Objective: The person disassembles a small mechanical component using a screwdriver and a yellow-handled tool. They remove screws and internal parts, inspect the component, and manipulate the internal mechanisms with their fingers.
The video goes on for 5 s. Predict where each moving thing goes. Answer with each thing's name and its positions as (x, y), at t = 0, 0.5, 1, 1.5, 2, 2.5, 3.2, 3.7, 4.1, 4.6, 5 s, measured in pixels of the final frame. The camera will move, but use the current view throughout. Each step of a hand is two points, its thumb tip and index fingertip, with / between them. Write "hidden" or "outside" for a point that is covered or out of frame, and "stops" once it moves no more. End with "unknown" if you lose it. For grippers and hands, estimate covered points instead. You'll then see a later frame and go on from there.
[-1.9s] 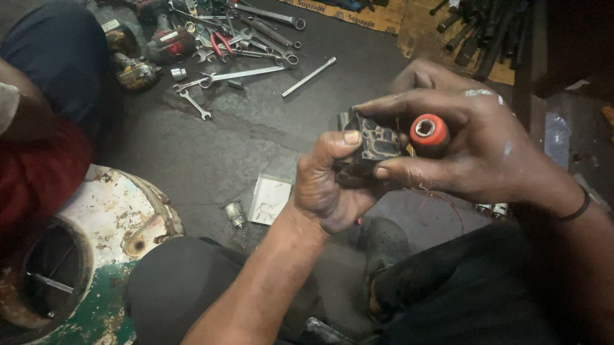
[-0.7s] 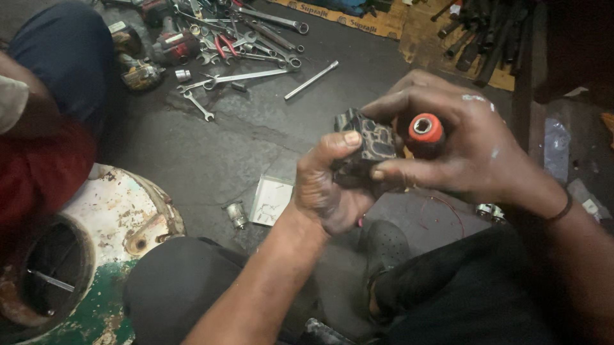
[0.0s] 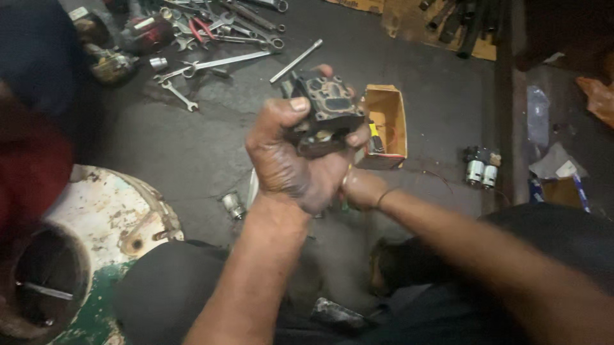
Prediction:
dark grey mechanical housing: (326, 113) (310, 114) (317, 84) (397, 53) (414, 53) (423, 48) (427, 52) (424, 57) (424, 63) (423, 61) (413, 59)
left hand: (296, 105)/(327, 67) (283, 113)/(307, 77) (293, 78)/(313, 42) (378, 44)/(401, 29) (396, 31)/(426, 31) (399, 36)/(437, 37) (403, 43)/(436, 49) (407, 46)/(438, 51) (405, 52)/(439, 61) (402, 50)/(437, 58) (407, 55)/(424, 52)
right hand: (346, 196)/(341, 192) (340, 212)/(340, 211) (349, 119)/(342, 101) (411, 83)/(388, 9) (423, 83)/(417, 13) (430, 75)/(421, 17) (439, 88)/(430, 23) (437, 101)/(425, 27) (440, 99)/(426, 30) (442, 100)/(427, 26) (435, 90)/(415, 27)

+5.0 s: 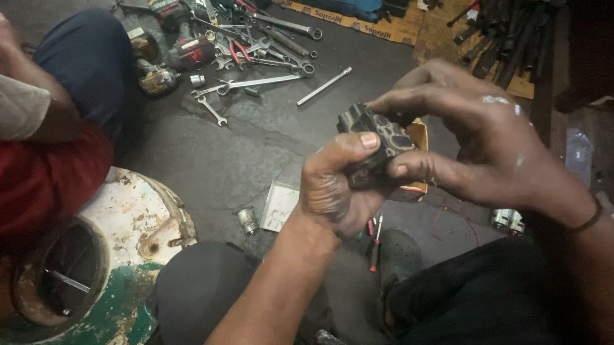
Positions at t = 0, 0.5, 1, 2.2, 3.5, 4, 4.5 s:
dark grey mechanical housing: (376, 143) (381, 143) (374, 155) (380, 148) (367, 159) (366, 152) (358, 162)
left hand: (365, 141)/(395, 132) (381, 142)/(403, 125) (371, 155)/(403, 142) (352, 113)/(398, 121) (348, 119)/(394, 127) (346, 115)/(396, 120) (330, 119)/(388, 127)
right hand: (397, 180)/(378, 111) (400, 180)/(381, 112) (395, 183)/(373, 117) (389, 139)/(369, 99) (377, 138)/(354, 108) (380, 137)/(349, 98) (368, 146)/(337, 108)

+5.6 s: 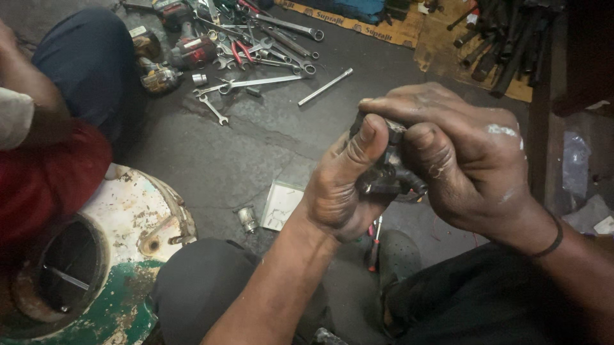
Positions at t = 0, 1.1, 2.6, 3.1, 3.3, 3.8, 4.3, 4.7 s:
dark grey mechanical housing: (390, 160) (372, 129) (295, 147) (312, 153) (314, 145) (321, 151) (325, 143) (297, 130)
yellow-shafted screwdriver with green handle: hidden (362, 206) (353, 197) (345, 123) (367, 108) (345, 179) (349, 176) (327, 192)
left hand: (363, 123)/(407, 132) (383, 123)/(372, 101) (276, 120)/(293, 124) (287, 119)/(310, 125) (289, 128)/(311, 120) (298, 143)/(314, 122) (311, 139)/(309, 106) (274, 122)/(294, 92)
right hand: (408, 138)/(372, 109) (395, 128)/(386, 97) (332, 216)/(343, 208) (358, 144)/(352, 139) (389, 133)/(374, 129) (361, 184)/(353, 212) (356, 182)/(364, 207) (408, 184)/(401, 161)

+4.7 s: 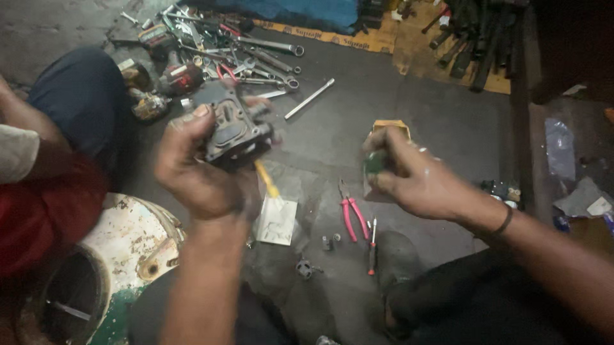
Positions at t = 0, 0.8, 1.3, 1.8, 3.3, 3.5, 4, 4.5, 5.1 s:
dark grey mechanical housing: (230, 125) (315, 170) (367, 224) (289, 148) (221, 116) (212, 114) (311, 157) (322, 164) (337, 167)
yellow-shafted screwdriver with green handle: (271, 187) (295, 226) (319, 253) (352, 171) (319, 171) (321, 166) (345, 117) (336, 133) (347, 136)
left hand: (199, 117)/(225, 86) (293, 145)/(358, 157) (355, 212)/(397, 208) (286, 131)/(303, 118) (186, 92)/(224, 80) (171, 102)/(201, 84) (300, 115)/(316, 114) (310, 120)/(333, 127) (322, 119)/(343, 130)
right hand: (368, 174)/(360, 152) (376, 162)/(364, 154) (394, 203)/(366, 166) (399, 172)/(383, 144) (357, 195)/(353, 168) (361, 186)/(355, 167) (389, 144)/(393, 119) (376, 157)/(372, 132) (377, 158)/(364, 136)

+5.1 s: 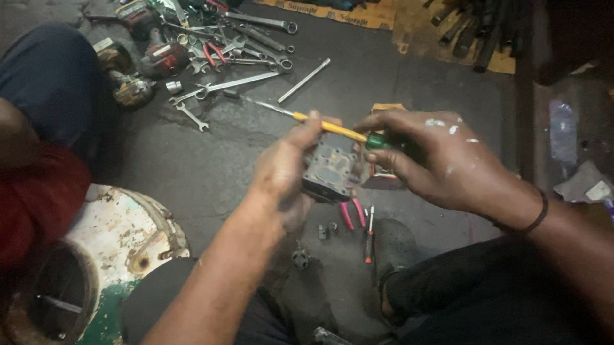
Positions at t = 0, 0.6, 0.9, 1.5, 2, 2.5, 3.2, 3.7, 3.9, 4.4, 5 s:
dark grey mechanical housing: (329, 168) (220, 92) (210, 100) (211, 96) (213, 98) (211, 97) (207, 98) (211, 98) (204, 99) (198, 100) (198, 99)
yellow-shafted screwdriver with green handle: (341, 131) (344, 110) (331, 127) (336, 128) (336, 132) (334, 119) (327, 124) (330, 121) (324, 121) (323, 128) (306, 137)
left hand: (311, 112)/(336, 124) (183, 61)/(195, 60) (178, 64)/(188, 63) (186, 62)/(179, 57) (186, 61)/(180, 56) (181, 58)/(178, 52) (173, 65)/(177, 55) (176, 65)/(186, 60) (166, 66)/(178, 57) (159, 66)/(170, 61) (161, 69)/(171, 59)
right hand: (376, 158)/(361, 132) (400, 151)/(382, 113) (392, 167)/(366, 131) (391, 166)/(370, 135) (392, 172)/(372, 135) (397, 183)/(367, 125) (379, 162)/(363, 131) (385, 174)/(363, 128) (388, 179)/(357, 132) (372, 164)/(357, 135) (347, 180)/(338, 150)

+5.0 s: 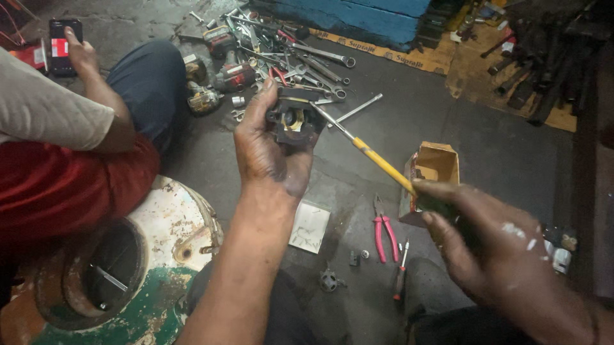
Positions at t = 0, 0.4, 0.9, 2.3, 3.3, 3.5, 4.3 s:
dark grey mechanical housing: (293, 117) (291, 122) (296, 121) (292, 122) (295, 123) (289, 122) (276, 120)
left hand: (268, 86)/(276, 78) (263, 89)/(272, 82) (273, 88)/(281, 80) (263, 94)/(278, 93) (266, 92)/(280, 90) (259, 90)/(276, 90) (246, 89)/(261, 86)
right hand: (430, 222)/(424, 188) (437, 219)/(429, 192) (437, 220)/(425, 181) (417, 223)/(410, 186) (439, 232)/(419, 184) (416, 221)/(401, 176) (427, 215)/(415, 173)

